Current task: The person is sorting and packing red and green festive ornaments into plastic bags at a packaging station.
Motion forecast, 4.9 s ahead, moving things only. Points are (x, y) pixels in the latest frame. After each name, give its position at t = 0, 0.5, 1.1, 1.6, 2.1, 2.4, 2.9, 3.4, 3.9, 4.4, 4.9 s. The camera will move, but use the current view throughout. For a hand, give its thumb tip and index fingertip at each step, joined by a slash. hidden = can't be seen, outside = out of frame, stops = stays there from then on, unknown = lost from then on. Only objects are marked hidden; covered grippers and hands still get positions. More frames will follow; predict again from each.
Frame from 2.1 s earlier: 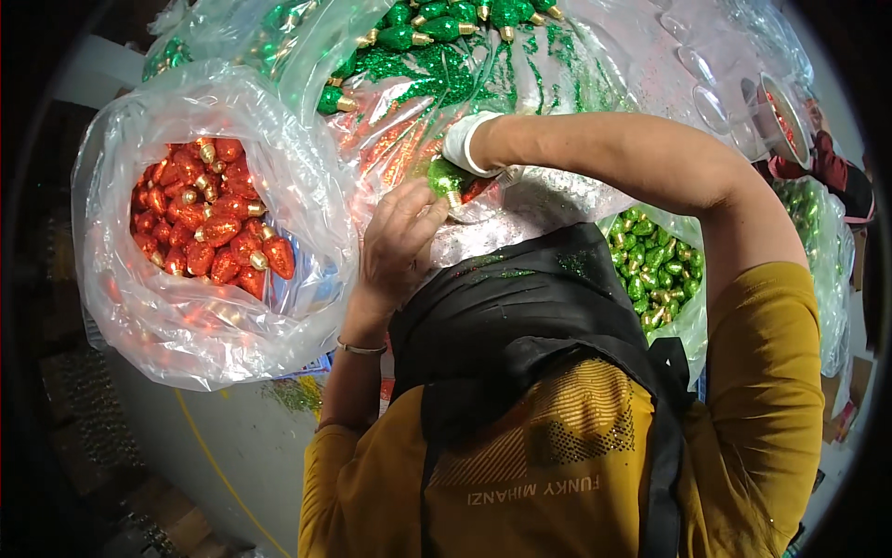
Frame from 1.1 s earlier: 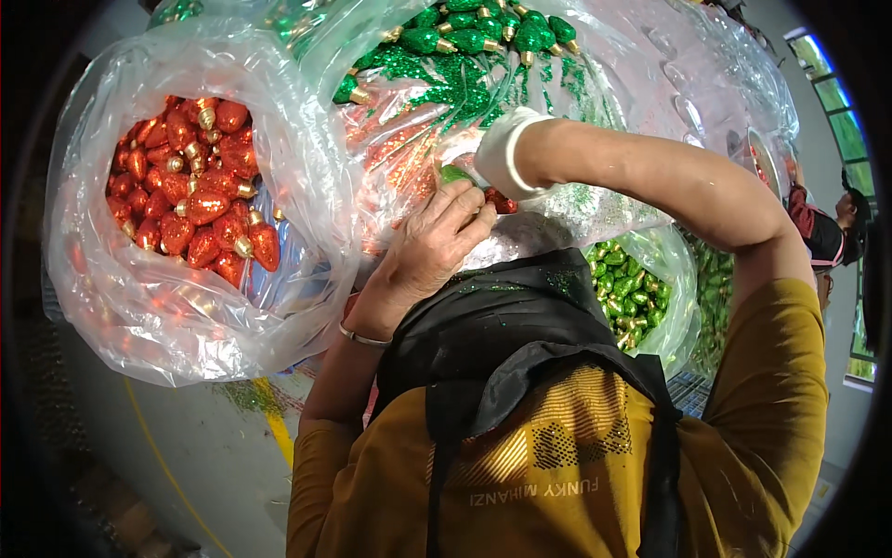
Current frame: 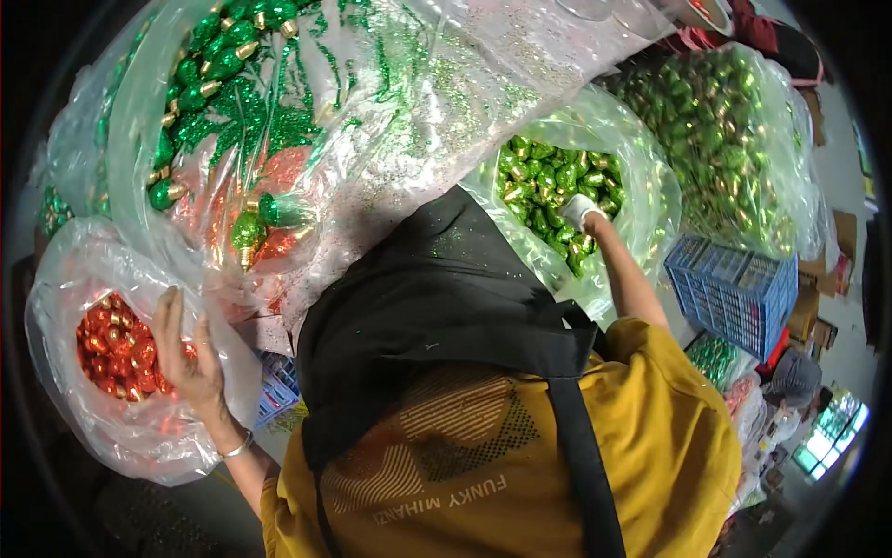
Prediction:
clear plastic tub: (272, 227) (272, 227) (272, 227) (272, 227) (272, 227) (286, 220) (293, 204) (290, 203) (282, 211) (262, 232) (245, 230)
red glitter bulb ornament: hidden hidden (168, 331) (147, 342) (228, 249) (233, 235) (254, 197) (260, 201) (244, 204) (216, 228) (219, 221)
dark green glitter bulb ornament: hidden hidden hidden hidden hidden (253, 41) (232, 194) (217, 227) (218, 229) (228, 270) (228, 270)
lime green glitter bulb ornament: hidden hidden hidden hidden hidden (275, 47) (274, 165) (264, 182) (257, 197) (250, 211) (247, 201)
left hand: (194, 313)/(185, 293) (172, 385)/(168, 381) (168, 323)/(159, 341) (162, 343)/(123, 337) (230, 283)/(209, 237) (233, 260)/(218, 213) (244, 215)/(239, 196) (244, 208)/(249, 191) (232, 207)/(233, 199) (207, 233)/(205, 203) (252, 285)/(220, 257)
right hand: (555, 206)/(561, 205) (533, 199)/(543, 185) (518, 188)/(520, 182) (543, 183)/(537, 182) (241, 43)/(234, 35) (244, 49)/(251, 35) (254, 208)/(248, 157) (245, 220)/(219, 184) (236, 214)/(232, 182) (214, 253)/(226, 234) (196, 212)/(207, 202)

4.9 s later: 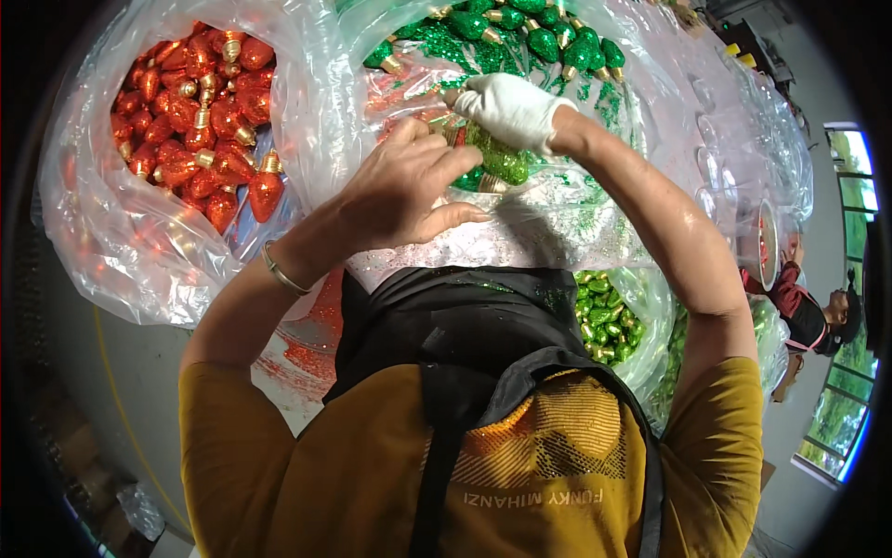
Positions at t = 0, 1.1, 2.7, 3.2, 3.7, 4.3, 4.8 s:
clear plastic tub: (477, 170) (497, 187) (459, 197) (459, 197) (459, 197) (459, 197) (479, 214)
red glitter bulb ornament: (459, 139) (477, 152) (459, 161) stops
lime green glitter bulb ornament: (502, 156) (502, 199) (483, 206) (483, 206) (483, 206) (483, 206) hidden
red glitter bulb ornament: hidden hidden hidden hidden (230, 166) (409, 143) (527, 220)
dark green glitter bulb ornament: hidden hidden hidden (539, 41) (539, 41) (540, 47) (500, 158)
lime green glitter bulb ornament: hidden hidden hidden hidden (602, 191) (563, 92) (552, 203)
left hand: (474, 218)/(472, 171) (473, 214)/(463, 206) (455, 182)/(482, 145) (178, 199)/(175, 187) (221, 190)/(219, 141) (396, 199)/(387, 110) (471, 245)/(481, 204)
right hand: (459, 114)/(459, 115) (497, 163)/(504, 158) (599, 321)/(603, 324) (598, 305)/(591, 305) (591, 148)/(589, 151) (555, 49)/(555, 44) (525, 165)/(517, 133)

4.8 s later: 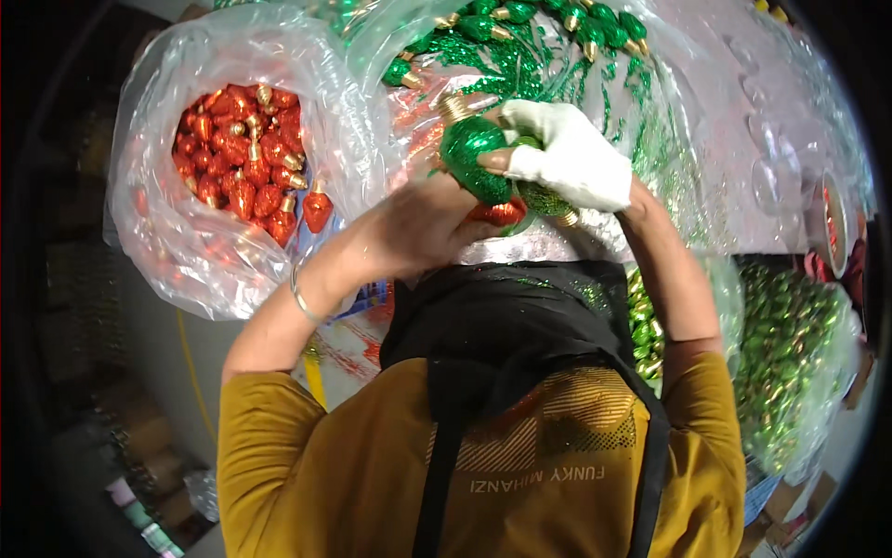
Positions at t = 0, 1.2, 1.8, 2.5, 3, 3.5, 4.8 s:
clear plastic tub: (495, 212) (479, 206) (484, 198) (477, 202) (487, 198) (471, 203) (480, 204)
dark green glitter bulb ornament: (475, 156) (474, 176) (481, 168) (465, 186) (472, 160) (395, 174) (439, 177)
lime green glitter bulb ornament: (544, 193) (540, 175) (569, 182) hidden hidden hidden (423, 171)
left hand: (478, 243)/(486, 202) (473, 255)/(484, 226) (486, 246)/(493, 209) (477, 245)/(476, 214) (484, 241)/(485, 206) (451, 234)/(446, 207) (461, 236)/(454, 215)
right hand: (499, 159)/(502, 129) (471, 177)/(489, 157) (492, 175)/(504, 150) (518, 166)/(457, 155) (511, 165)/(503, 152) (397, 162)/(398, 136) (463, 163)/(436, 155)

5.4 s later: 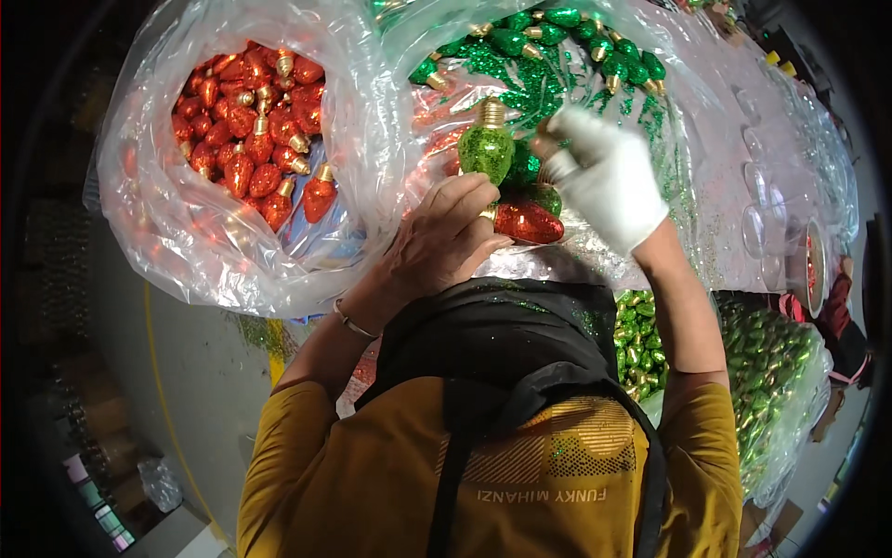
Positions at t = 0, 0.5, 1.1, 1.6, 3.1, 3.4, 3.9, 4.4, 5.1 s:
clear plastic tub: (513, 202) (517, 198) (514, 202) (491, 167) (732, 88) (712, 50) stops
red glitter bulb ornament: (527, 222) (527, 222) (527, 222) (509, 171) (742, 82) (723, 47) hidden hidden hidden
dark green glitter bulb ornament: (521, 163) (524, 164) (527, 166) hidden (759, 77) (742, 44) hidden hidden hidden
lime green glitter bulb ornament: (485, 149) (499, 151) (497, 184) (492, 134) (744, 64) (726, 31) hidden hidden hidden
clear plastic tub: hidden hidden hidden hidden hidden hidden (747, 225) (555, 230) (538, 219)
red glitter bulb ornament: hidden hidden hidden hidden hidden hidden hidden (280, 182) (305, 170)
left hand: (501, 244)/(488, 219) (507, 164)/(493, 111) (502, 196)/(498, 152) (478, 155)/(488, 115) (250, 201)/(250, 201) (257, 192)/(254, 193) (289, 185)/(266, 169) (294, 180)/(270, 162) (334, 163)/(319, 132)
right hand: (534, 150)/(533, 133) (516, 174)/(532, 143) (546, 182)/(558, 159) (526, 138)/(527, 131) (750, 90)/(752, 87) (753, 86)/(761, 80) (783, 221)/(785, 210) (587, 221)/(575, 209) (687, 283)/(692, 274)

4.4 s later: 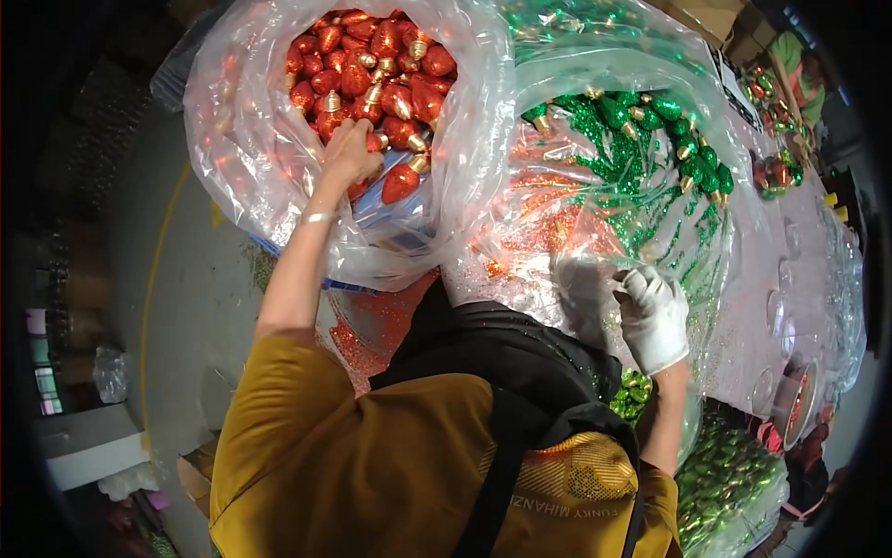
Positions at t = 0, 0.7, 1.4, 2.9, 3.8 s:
clear plastic tub: (592, 293) (579, 277) stops
red glitter bulb ornament: (365, 151) (400, 152) hidden (583, 224) (602, 264)
dark green glitter bulb ornament: hidden hidden (600, 100) (640, 216) (580, 255)
left hand: (380, 155)/(364, 128) (433, 157)/(431, 124) (594, 108)/(613, 101) (649, 190)/(646, 185) (609, 273)/(614, 261)
right hand: (627, 294)/(623, 281) (684, 379)/(692, 373) (578, 428)/(578, 430) (621, 294)/(644, 270) (626, 312)/(633, 303)

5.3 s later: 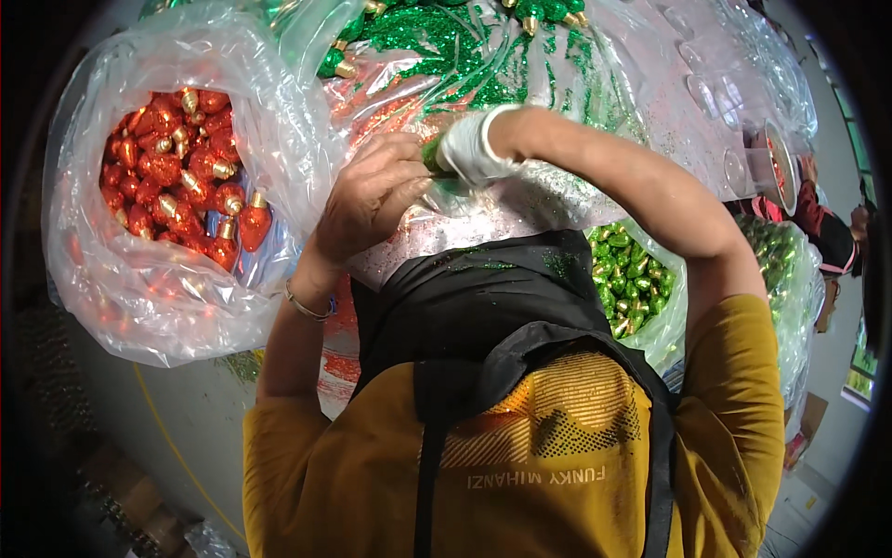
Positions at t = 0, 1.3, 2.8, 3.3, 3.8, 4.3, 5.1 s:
clear plastic tub: (457, 179) (436, 163) (440, 154) (465, 171) (476, 167) (497, 171) (488, 182)
lime green glitter bulb ornament: (436, 155) hidden (427, 149) (450, 149) (465, 146) (467, 150) (470, 166)
left hand: (426, 182)/(429, 173) (406, 172)/(414, 156) (408, 160)/(419, 149) (432, 176)/(449, 162) (439, 181)/(460, 164) (446, 191)/(469, 174) (448, 193)/(462, 182)
right hand: (469, 175)/(459, 171) (430, 157)/(429, 152) (455, 182)/(457, 171) (480, 201)/(474, 188) (503, 184)/(508, 176) (499, 194)/(487, 181) (506, 186)/(500, 177)

